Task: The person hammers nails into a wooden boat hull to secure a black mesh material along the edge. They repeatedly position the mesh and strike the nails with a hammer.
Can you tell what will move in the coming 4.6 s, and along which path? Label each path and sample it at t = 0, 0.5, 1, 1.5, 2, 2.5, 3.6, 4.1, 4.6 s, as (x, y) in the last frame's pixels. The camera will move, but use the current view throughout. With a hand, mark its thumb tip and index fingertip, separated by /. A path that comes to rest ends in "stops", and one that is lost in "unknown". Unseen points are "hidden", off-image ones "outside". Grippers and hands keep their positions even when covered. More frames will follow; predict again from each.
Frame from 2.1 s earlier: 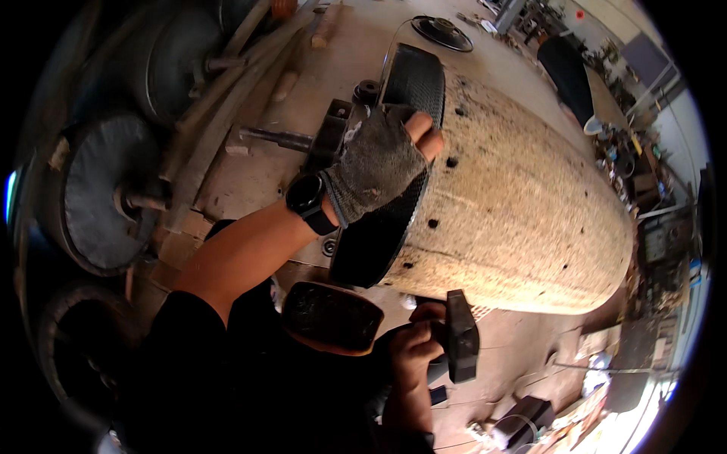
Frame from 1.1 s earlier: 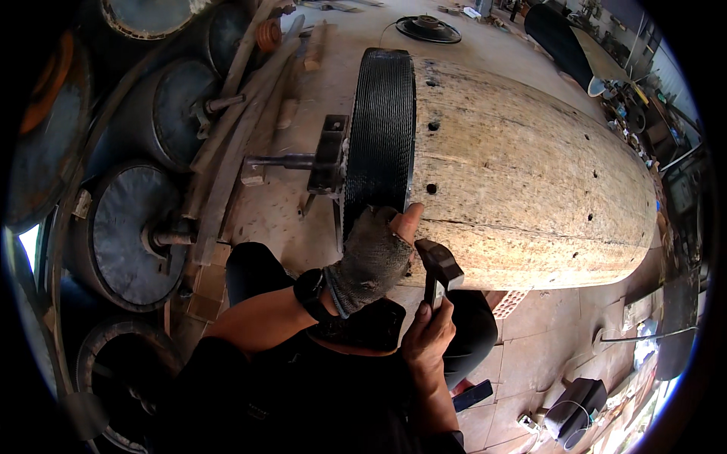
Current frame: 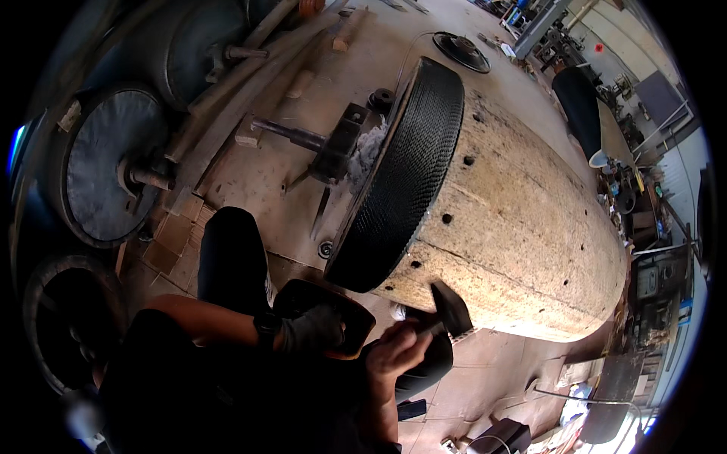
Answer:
steel hammer: (446, 314) (425, 282) (437, 311) (429, 285) (416, 306) (402, 306) (440, 356) (427, 326) (427, 331)
large wooden drum with black wound band: (496, 216) (496, 216) (496, 216) (496, 216) (494, 228) (485, 231) stops
left hand: (339, 338)/(337, 331) (342, 351)/(355, 339) (393, 261)/(396, 246) (428, 198)/(444, 187) (409, 181)/(432, 171) (375, 280)/(406, 265) (337, 350)/(344, 340) (343, 347)/(343, 338) (345, 345)/(348, 333)
right hand: (415, 329)/(403, 322) (406, 307)/(403, 314) (406, 328)/(410, 326) (409, 306)/(408, 312) (394, 326)/(405, 328) (383, 327)/(400, 324) (402, 345)/(400, 343) (402, 343)/(398, 344) (395, 335)/(397, 338)

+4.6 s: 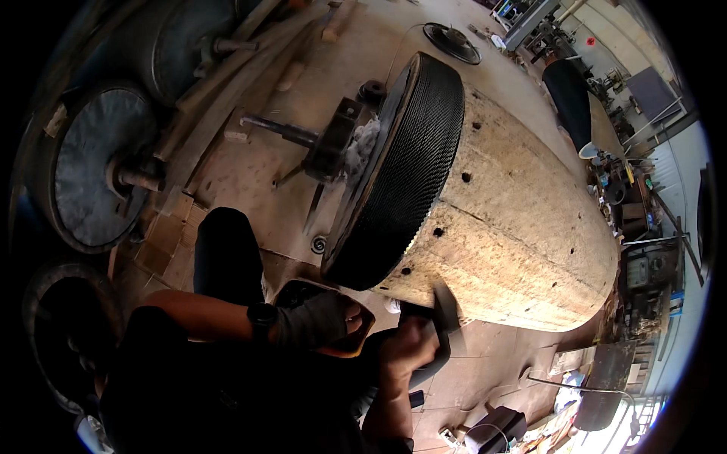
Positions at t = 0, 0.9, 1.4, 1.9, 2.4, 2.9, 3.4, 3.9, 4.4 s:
steel hammer: (442, 314) (440, 328) (404, 305) (405, 299) (403, 300) (434, 367) (415, 305) (449, 378) (413, 304)
large wooden drum with black wound band: (490, 211) (490, 220) (477, 239) stops
left hand: (353, 335)/(356, 321) (424, 187)/(443, 178) (378, 283)/(406, 272) (392, 287)/(420, 259) (339, 338)/(353, 324) (327, 347)/(322, 340) (357, 327)/(360, 319) (413, 232)/(420, 226) (413, 229)/(426, 220)
right hand: (409, 320)/(410, 324) (412, 324)/(420, 314) (385, 331)/(396, 328) (387, 327)/(397, 324) (394, 330)/(395, 330) (396, 340)/(395, 337) (393, 332)/(391, 333) (401, 354)/(399, 351) (394, 330)/(395, 331)

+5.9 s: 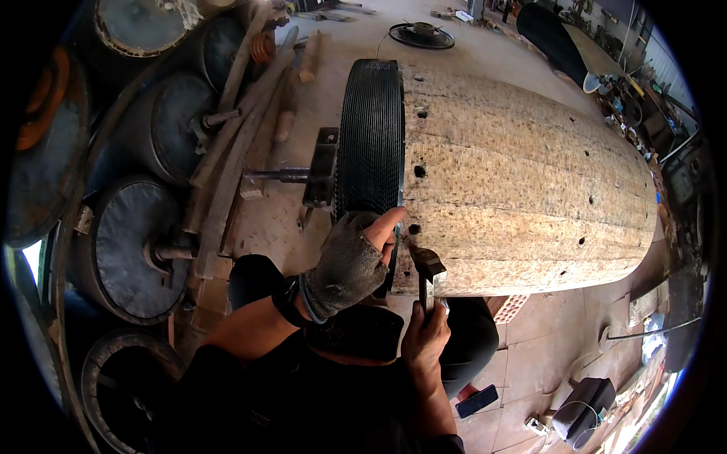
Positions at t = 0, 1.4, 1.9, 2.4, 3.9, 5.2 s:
steel hammer: (428, 275) (438, 261) (504, 351) (444, 269) (480, 326) (437, 295)
large wooden drum with black wound band: (494, 183) (494, 183) (494, 183) (494, 183) (495, 180) (494, 200)
left hand: (385, 256)/(402, 213) (373, 337)/(377, 325) (379, 346)/(373, 340) (380, 348)/(376, 344) (393, 166)/(392, 155) (405, 275)/(416, 239)
right hand: (416, 305)/(429, 300) (433, 301)/(436, 304) (447, 323)/(441, 311) (431, 301)/(431, 304) (431, 319)/(437, 314) (428, 321)/(432, 318)

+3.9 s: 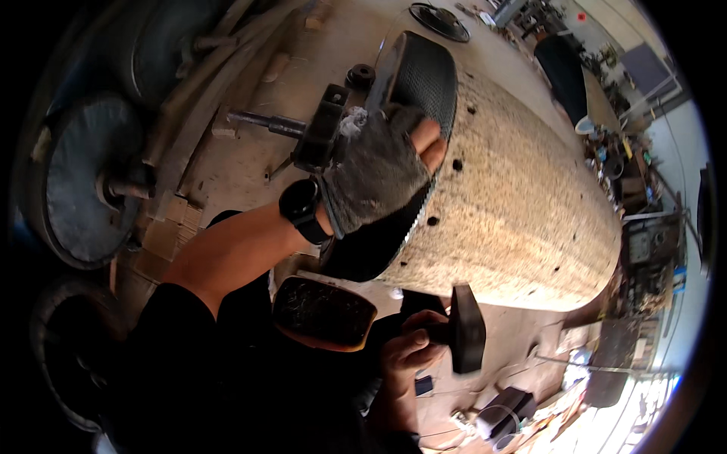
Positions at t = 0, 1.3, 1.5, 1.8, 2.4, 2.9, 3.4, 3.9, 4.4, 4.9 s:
steel hammer: (461, 330) (417, 288) (442, 318) (444, 321) (427, 291) (464, 391) (421, 286) (449, 337) (427, 288) (414, 290)
large wooden drum with black wound band: (492, 191) (483, 208) (483, 208) (483, 208) (483, 208) (483, 208) (483, 208) (483, 208) (483, 208) (478, 212)
left hand: (429, 155)/(436, 144) (399, 265)/(430, 236) (383, 306)/(408, 290) (341, 344)/(343, 333) (342, 347)/(344, 340) (363, 320)/(368, 309) (413, 221)/(410, 221) (415, 214)/(430, 204) (417, 206)/(424, 198) (408, 186)/(427, 178)
right hand: (416, 314)/(419, 309) (405, 313)/(406, 310) (409, 326)/(410, 319) (411, 328)/(405, 327) (409, 320)/(401, 319) (420, 340)/(411, 337) (400, 318)/(403, 324) (407, 326)/(408, 324) (404, 311)/(411, 311) (397, 314)/(406, 313)

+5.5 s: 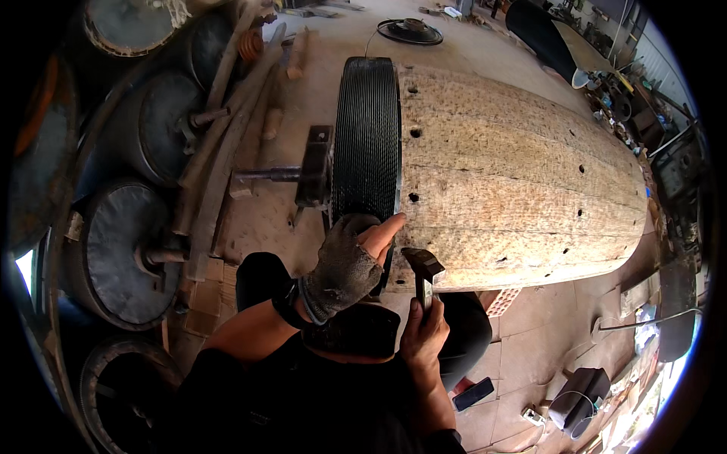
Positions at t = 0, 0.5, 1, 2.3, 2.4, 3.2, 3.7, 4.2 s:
steel hammer: (424, 272) (429, 262) (429, 260) (431, 260) (443, 274) (484, 325) (439, 270) (434, 273)
left hand: (384, 245)/(400, 214) (401, 244)/(406, 198) (380, 335)/(381, 318) (378, 349)/(379, 342) (377, 351)/(378, 343) (377, 296)/(379, 278) (385, 180)/(388, 161) (368, 174)/(388, 150)
right hand: (413, 303)/(424, 300) (416, 299)/(428, 291) (420, 296)/(429, 292) (426, 297)/(428, 300) (427, 304)/(427, 306) (427, 312)/(437, 309) (421, 299)/(430, 297) (422, 306)/(436, 301)

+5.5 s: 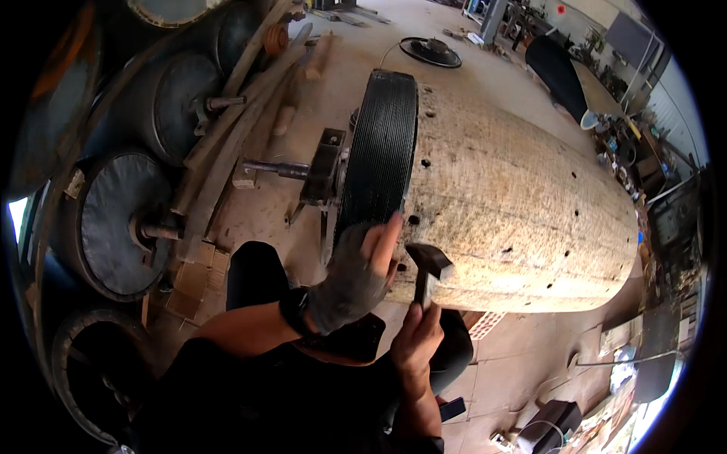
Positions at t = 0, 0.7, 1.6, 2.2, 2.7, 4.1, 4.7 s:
steel hammer: (428, 270) (472, 319) (432, 283) (447, 276) (420, 299) (456, 334) (454, 325)
large wooden drum with black wound band: (492, 199) (492, 199) (492, 199) (487, 199) (481, 219) stops
left hand: (392, 264)/(404, 223) (364, 354)/(361, 346) (394, 186)/(397, 179) (393, 180)/(405, 160) (374, 277)/(391, 255) (353, 359)/(351, 350) (357, 358)/(352, 351)
right hand: (412, 305)/(419, 306) (427, 318)/(420, 315) (414, 310)/(418, 308) (420, 312)/(428, 305) (403, 325)/(415, 324) (413, 337)/(410, 337) (421, 343)/(407, 342)

